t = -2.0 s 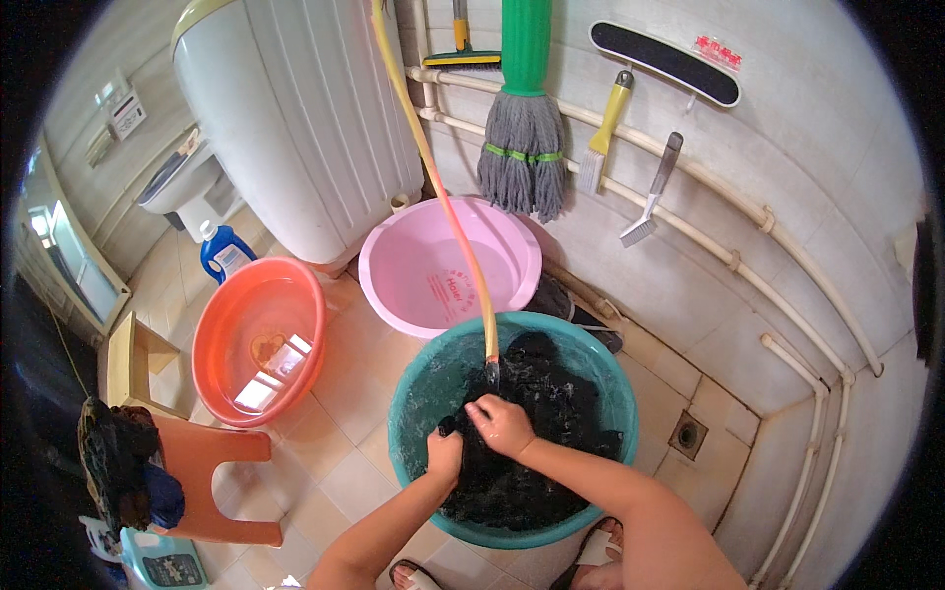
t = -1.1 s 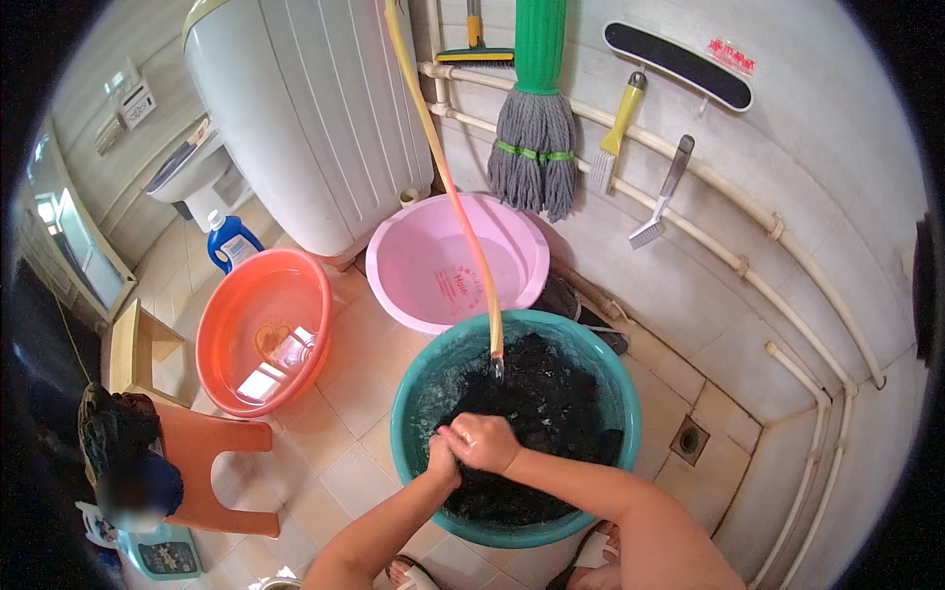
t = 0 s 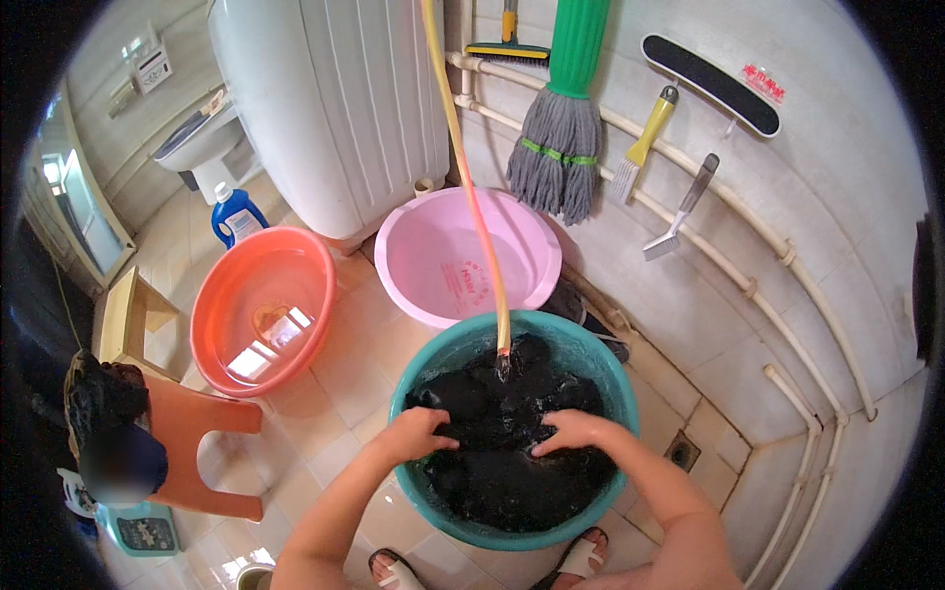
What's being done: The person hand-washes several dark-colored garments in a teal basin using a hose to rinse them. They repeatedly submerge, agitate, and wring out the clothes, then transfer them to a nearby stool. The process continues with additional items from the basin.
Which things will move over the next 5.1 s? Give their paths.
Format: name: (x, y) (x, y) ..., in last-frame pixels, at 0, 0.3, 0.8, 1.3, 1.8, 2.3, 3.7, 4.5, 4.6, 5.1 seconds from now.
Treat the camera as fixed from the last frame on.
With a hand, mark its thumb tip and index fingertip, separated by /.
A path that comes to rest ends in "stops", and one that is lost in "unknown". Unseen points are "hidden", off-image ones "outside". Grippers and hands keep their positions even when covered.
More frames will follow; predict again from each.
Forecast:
black garment: (495, 435) (501, 411) (474, 452) (456, 444) (487, 437) (469, 429) (502, 437) hidden hidden hidden
yellow-pink rubber hose: (467, 177) (467, 177) (467, 177) (467, 177) (467, 177) (467, 177) (467, 177) (453, 144) (465, 145) (457, 144)
left hand: (456, 446)/(444, 429) (432, 385)/(434, 398) (474, 443)/(448, 408) (449, 402)/(467, 403) (477, 405)/(477, 403) (456, 392)/(468, 395) (484, 428)/(475, 423) (416, 404)/(422, 362) stops
right hand: (538, 451)/(543, 427) (574, 379)/(568, 375) (509, 452)/(498, 412) (439, 446)/(443, 421) (500, 390)/(507, 392) (458, 427)/(466, 410) (510, 404)/(534, 403) (468, 312)/(466, 310) (473, 314)/(474, 309) (466, 313)/(472, 304)

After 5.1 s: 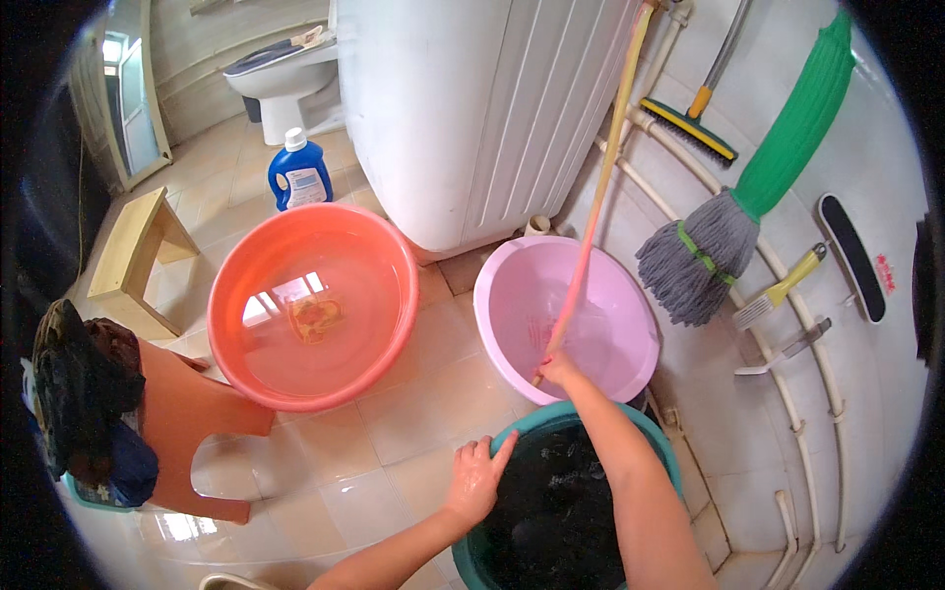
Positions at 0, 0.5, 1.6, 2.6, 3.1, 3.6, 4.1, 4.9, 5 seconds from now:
yellow-pink rubber hose: (600, 199) (572, 179) (560, 225) (546, 244) (541, 243) (563, 243) (601, 261) (613, 260) (611, 259)
left hand: (488, 472)/(512, 433) (492, 471)/(515, 433) (472, 401)/(492, 410) (449, 427)/(440, 418) (454, 435)/(443, 436) (515, 466)/(493, 441) (488, 474)/(487, 450) (479, 472)/(470, 447) (477, 474)/(469, 452)
right hand: (534, 370)/(541, 361) (524, 368)/(530, 344) (492, 407)/(488, 411) (448, 439)/(432, 437) (496, 385)/(483, 380) (535, 438)/(556, 411) (599, 468)/(606, 436) (571, 443)/(587, 413) (553, 443)/(568, 429)

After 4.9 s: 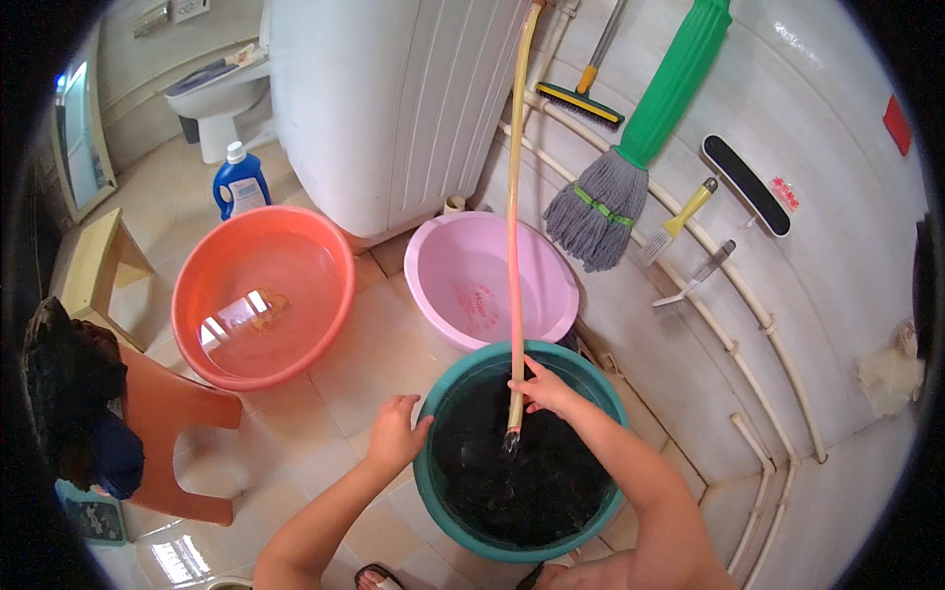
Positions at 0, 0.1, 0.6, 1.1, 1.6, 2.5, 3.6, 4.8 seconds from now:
black garment: hidden hidden hidden hidden (489, 474) (539, 480) (509, 479) (508, 480)
yellow-pink rubber hose: (512, 214) (509, 212) (521, 204) (522, 231) stops
left hand: (429, 419)/(417, 397) (427, 421)/(417, 401) (427, 405)/(417, 395) (450, 407)/(450, 395) (494, 489)/(464, 463) (529, 474)/(533, 473) (504, 439)/(511, 438) (496, 511)/(485, 454)
right hand: (508, 384)/(520, 359) (493, 387)/(505, 376) (473, 381)/(480, 377) (495, 419)/(505, 393) (500, 472)/(494, 454) (542, 449)/(549, 451) (506, 483)/(512, 477) (537, 490)/(521, 458)

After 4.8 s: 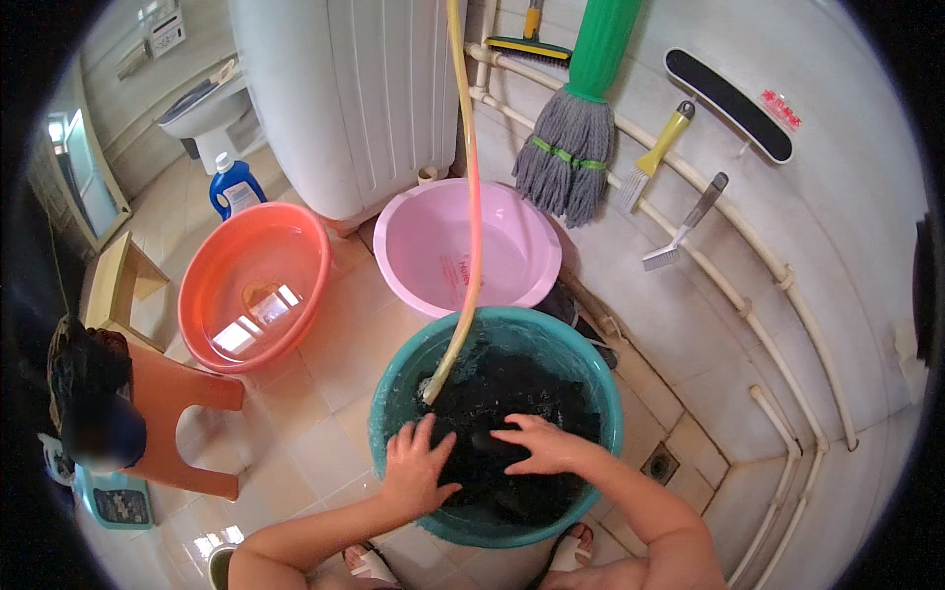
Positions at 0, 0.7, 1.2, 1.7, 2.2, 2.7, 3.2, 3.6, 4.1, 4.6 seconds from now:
black garment: (475, 457) (478, 465) (440, 448) (466, 454) (444, 469) (423, 437) (410, 428) (408, 420) (420, 419) (421, 424)
yellow-pink rubber hose: (474, 192) (474, 192) (474, 192) (474, 192) (471, 189) (458, 187) (482, 179) (501, 180) (495, 181) (483, 191)
left hand: (459, 490)/(446, 428) (453, 483)/(449, 461) (379, 388)/(417, 413) (449, 474)/(446, 429) (453, 437)/(443, 431) (409, 393)/(421, 392) (386, 372)/(395, 374) (357, 341)/(381, 341) (378, 344)/(400, 350) (358, 350)/(384, 346)
right hand: (510, 470)/(495, 434) (506, 462)/(488, 438) (503, 429)/(494, 407) (485, 455)/(479, 419) (447, 359)/(464, 359) (449, 350)/(454, 358) (466, 342)/(467, 354) (485, 344)/(484, 355) (476, 334)/(470, 346) (475, 362)/(473, 362)

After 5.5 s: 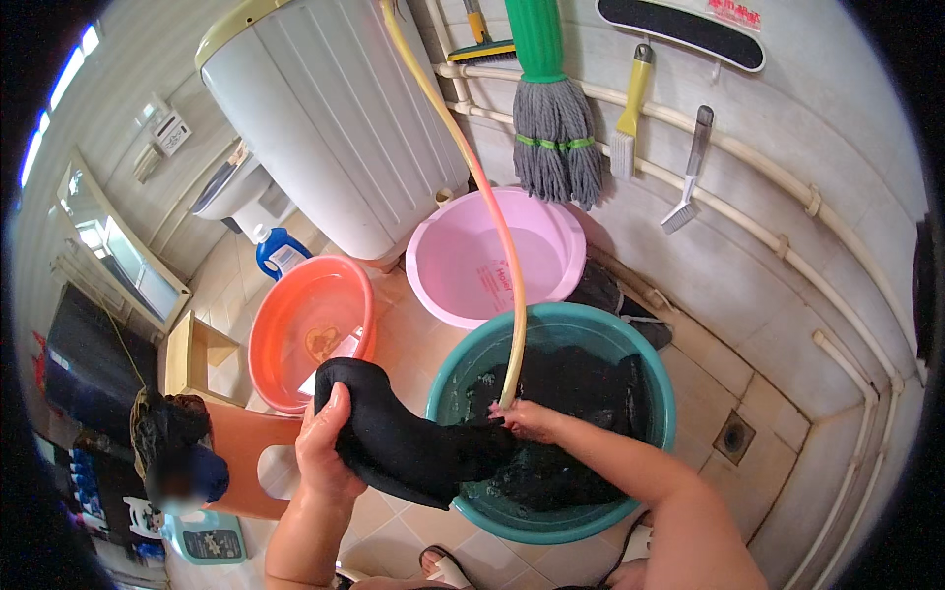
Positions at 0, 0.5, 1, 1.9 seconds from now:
black garment: (406, 440) (357, 428) (413, 398) (423, 410)
left hand: (322, 383)/(358, 371) (256, 367)/(299, 348) (374, 391)/(401, 385) (408, 416)/(361, 377)
right hand: (494, 416)/(488, 412) (455, 470)/(417, 393) (411, 404)/(411, 348) (444, 366)/(405, 378)

